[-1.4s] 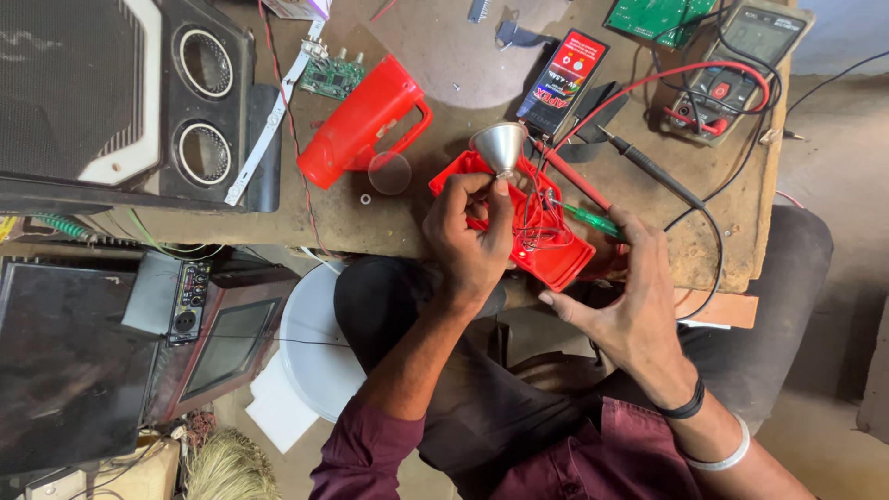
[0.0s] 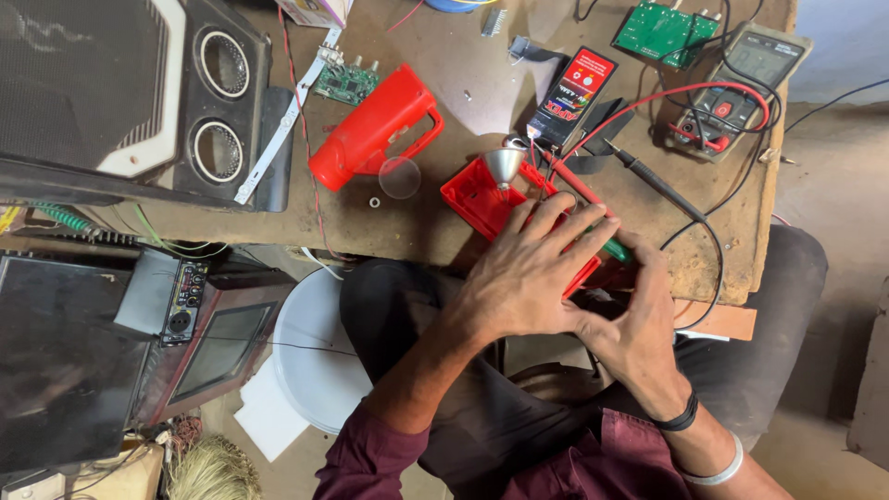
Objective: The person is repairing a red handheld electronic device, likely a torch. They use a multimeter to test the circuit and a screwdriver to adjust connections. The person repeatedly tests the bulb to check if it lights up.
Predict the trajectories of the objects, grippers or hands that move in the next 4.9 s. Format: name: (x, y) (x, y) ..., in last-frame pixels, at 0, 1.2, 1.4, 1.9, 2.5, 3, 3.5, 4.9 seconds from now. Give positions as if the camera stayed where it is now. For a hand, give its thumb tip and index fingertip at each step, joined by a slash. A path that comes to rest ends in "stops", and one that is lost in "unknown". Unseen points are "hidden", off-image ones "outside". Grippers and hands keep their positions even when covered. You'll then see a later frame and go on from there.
black power adapter: hidden hidden hidden (667, 333) (657, 332) (654, 332) (652, 331) (658, 386)
left hand: (612, 334)/(605, 220) (591, 264)/(592, 224) (592, 259)/(591, 221) (583, 262)/(584, 227) (582, 269)/(587, 233) (581, 269)/(585, 234) (579, 267)/(582, 233) (577, 262)/(579, 229)
right hand: (556, 309)/(626, 237) (630, 349)/(621, 341) (657, 358)/(647, 353) (633, 324)/(686, 322) (631, 332)/(668, 340) (629, 335)/(669, 342) (625, 335)/(666, 345) (656, 404)/(654, 368)

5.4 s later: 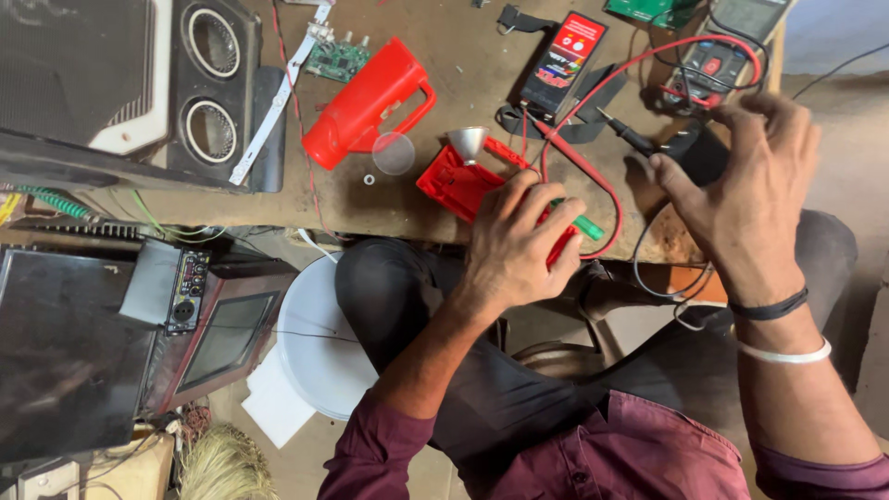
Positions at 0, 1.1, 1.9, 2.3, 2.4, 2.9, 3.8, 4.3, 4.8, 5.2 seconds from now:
silver cone reflector with bulb: (467, 143) (461, 148) (538, 114) (570, 128) (577, 130) (548, 182) (560, 191) (568, 187) (579, 178) (583, 175)
left hand: (577, 237)/(579, 203) (582, 238)/(581, 209) (579, 231)/(574, 202) (579, 231)/(575, 198) (580, 234)/(578, 198) (581, 237)/(572, 207) (583, 238)/(584, 196) (584, 233)/(585, 193) (583, 231)/(581, 182) (582, 231)/(581, 179)
right hand: (663, 164)/(721, 117) (497, 167)/(489, 152) (558, 142)/(562, 122) (586, 163)/(594, 144) (595, 168)/(602, 142) (590, 209)/(575, 193) (545, 155)/(537, 156) (548, 151)/(550, 143) (558, 143)/(584, 144) (561, 134)/(585, 140)

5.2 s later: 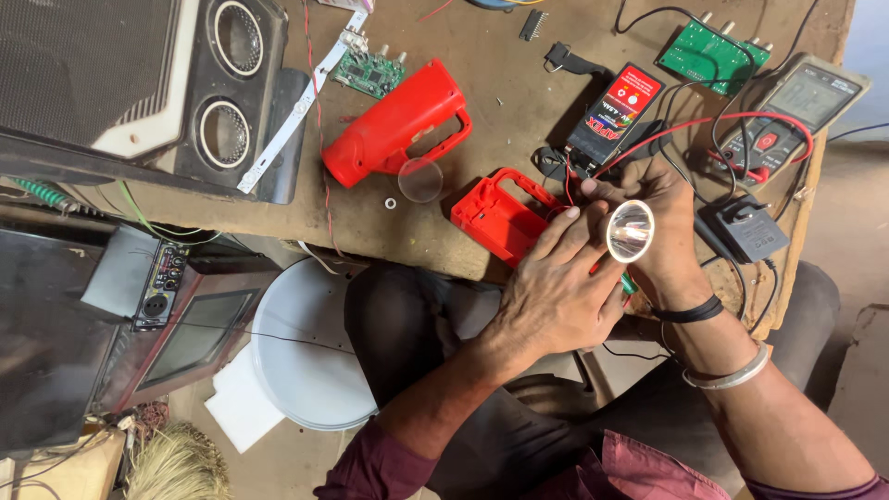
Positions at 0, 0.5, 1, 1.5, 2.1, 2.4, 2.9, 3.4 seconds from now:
silver cone reflector with bulb: (629, 231) (631, 233) (627, 232) (625, 233) (609, 214) (562, 184) (517, 167) (538, 202)
open red torch housing with wiring: (531, 233) (544, 233) (560, 231) (537, 228) (543, 228) (569, 249) stops
left hand: (621, 287)/(626, 235) (624, 284)/(630, 239) (625, 284)/(630, 245) (614, 288)/(615, 245) (627, 295)/(614, 251) (584, 239)/(562, 221) (531, 215)/(476, 145) (556, 232)/(546, 211)
right hand: (605, 181)/(631, 191) (599, 179)/(637, 179) (595, 172)/(641, 184) (593, 174)/(643, 193) (597, 174)/(634, 186) (596, 169)/(626, 178) (596, 173)/(623, 164) (596, 176)/(611, 126)

